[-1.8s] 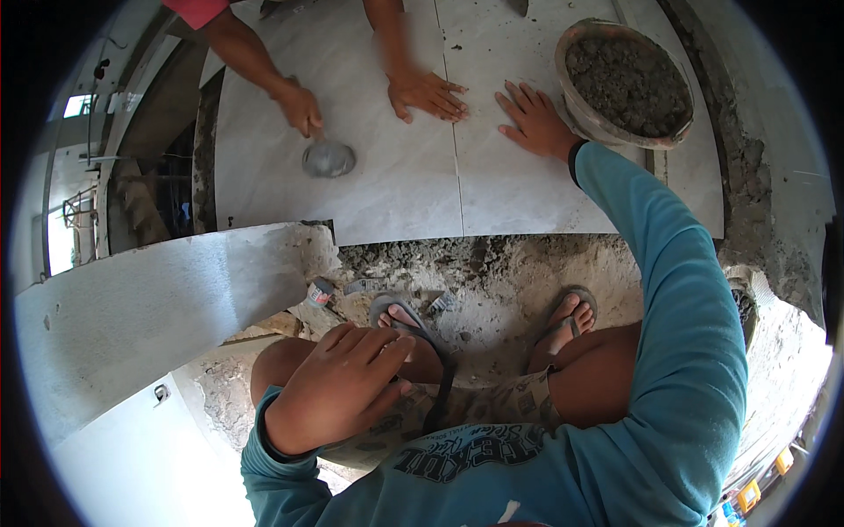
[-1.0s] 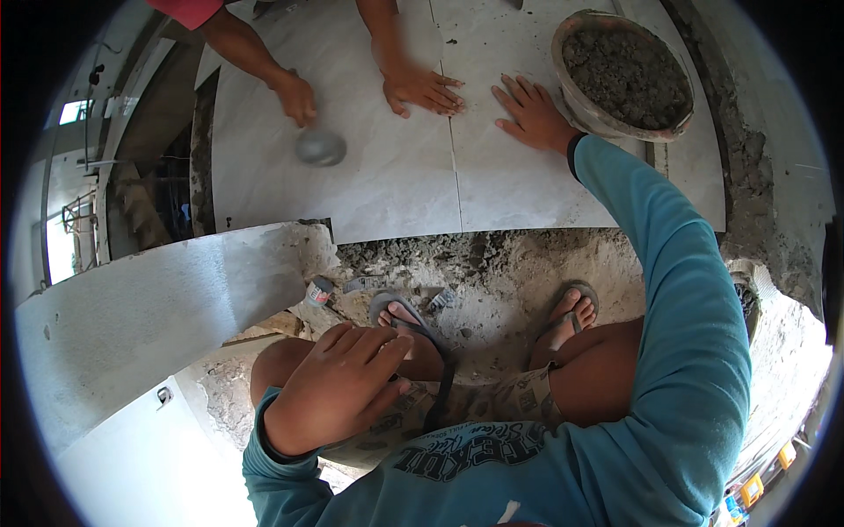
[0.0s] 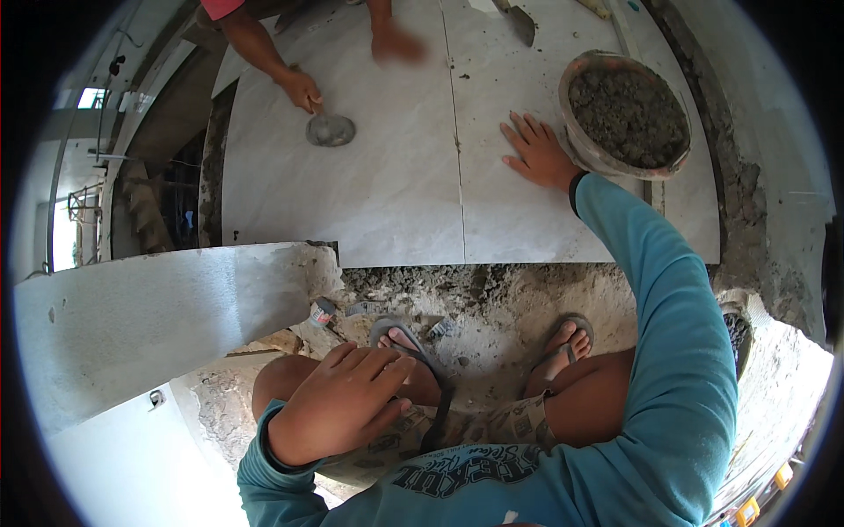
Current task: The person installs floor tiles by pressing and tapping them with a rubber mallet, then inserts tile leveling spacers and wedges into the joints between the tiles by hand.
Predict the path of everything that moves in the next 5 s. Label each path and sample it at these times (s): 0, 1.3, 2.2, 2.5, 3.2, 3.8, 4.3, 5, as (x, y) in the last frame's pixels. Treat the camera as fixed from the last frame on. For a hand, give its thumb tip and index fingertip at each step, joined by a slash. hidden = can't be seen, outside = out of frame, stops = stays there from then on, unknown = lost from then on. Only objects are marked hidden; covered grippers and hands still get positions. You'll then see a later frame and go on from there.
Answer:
rubber mallet with wooden handle: (328, 126) (282, 82) (262, 69) (257, 76) (257, 76) (251, 79) (272, 85) (303, 94)
left hand: (400, 408)/(410, 366) (402, 408)/(409, 366) (398, 407)/(401, 372) (396, 404)/(399, 371) (414, 400)/(409, 368) (408, 404)/(411, 365) (403, 399)/(409, 360) (403, 380)/(408, 344)
right hand: (505, 159)/(502, 125) (506, 286)/(472, 252) (528, 212)/(511, 179) unknown

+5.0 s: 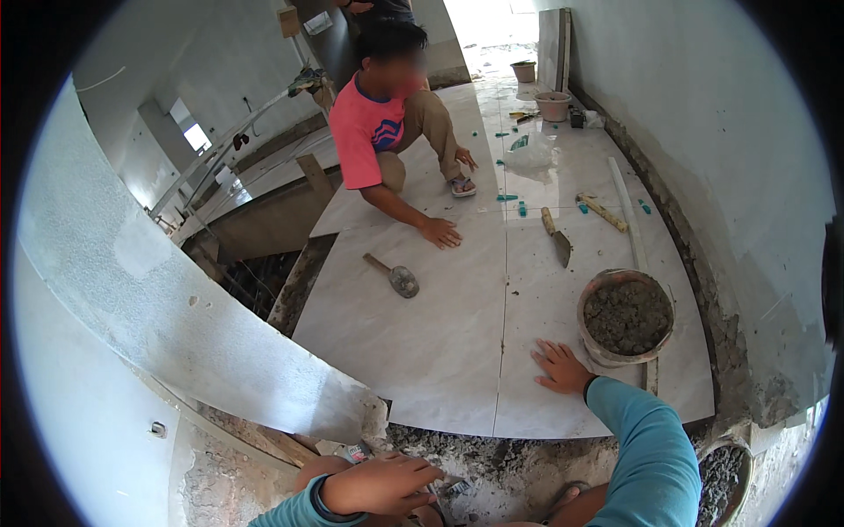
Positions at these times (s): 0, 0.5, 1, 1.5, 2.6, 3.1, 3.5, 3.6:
left hand: (431, 501)/(441, 478) (431, 502)/(440, 480) (428, 502)/(441, 477) (434, 501)/(445, 474) (425, 517)/(452, 496) (428, 492)/(457, 475) (428, 484)/(454, 469) (428, 484)/(454, 468)
right hand: (536, 381)/(533, 350) (538, 374)/(535, 346) (537, 368)/(534, 346) (539, 366)/(536, 347) (510, 435)/(519, 440) (502, 469)/(492, 465) (515, 462)/(496, 470) (516, 463)/(495, 470)

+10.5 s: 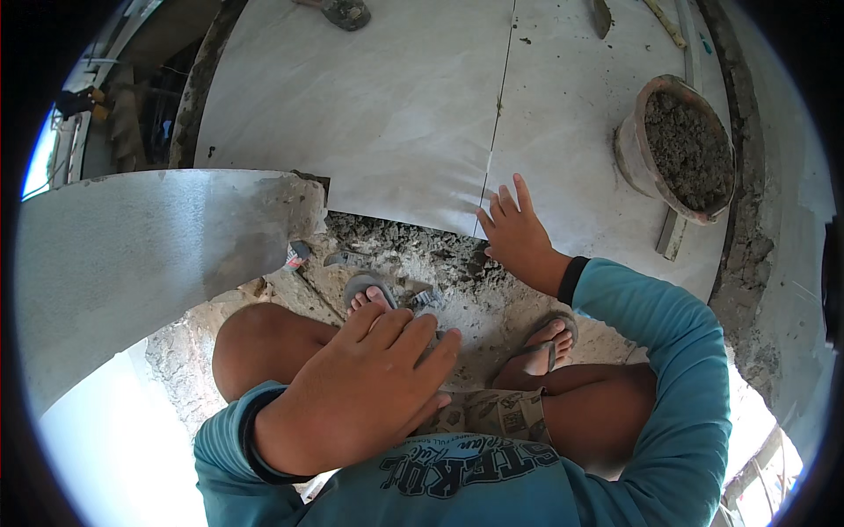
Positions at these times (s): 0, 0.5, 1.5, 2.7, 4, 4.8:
left hand: (434, 404)/(451, 342) (435, 414)/(453, 350) (431, 415)/(451, 354) (444, 367)/(452, 315) (436, 383)/(447, 323) (432, 384)/(442, 327)
right hand: (493, 252)/(483, 210) (504, 251)/(499, 192) (518, 232)/(510, 185) unknown

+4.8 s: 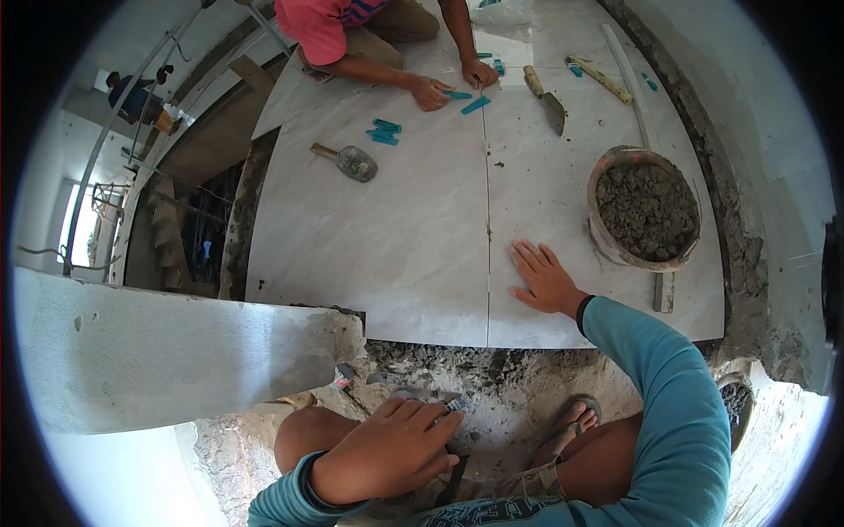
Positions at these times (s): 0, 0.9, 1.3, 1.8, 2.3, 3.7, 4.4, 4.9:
teal tile leveling wedge: (458, 95) (480, 88) (487, 86) (482, 86) hidden (492, 87) (484, 88) (484, 88)

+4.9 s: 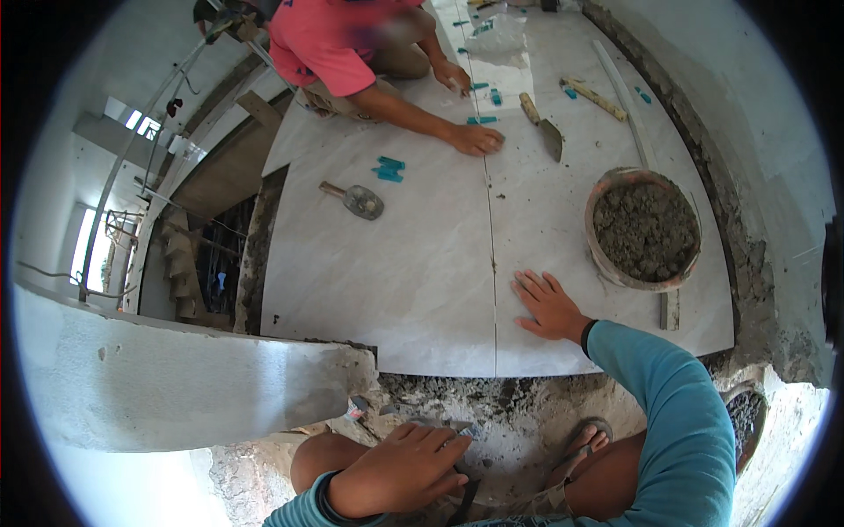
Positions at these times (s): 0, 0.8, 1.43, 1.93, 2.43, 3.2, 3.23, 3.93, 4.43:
teal tile leveling wedge: hidden hidden hidden hidden hidden (396, 177) (397, 175) (411, 154) (455, 293)

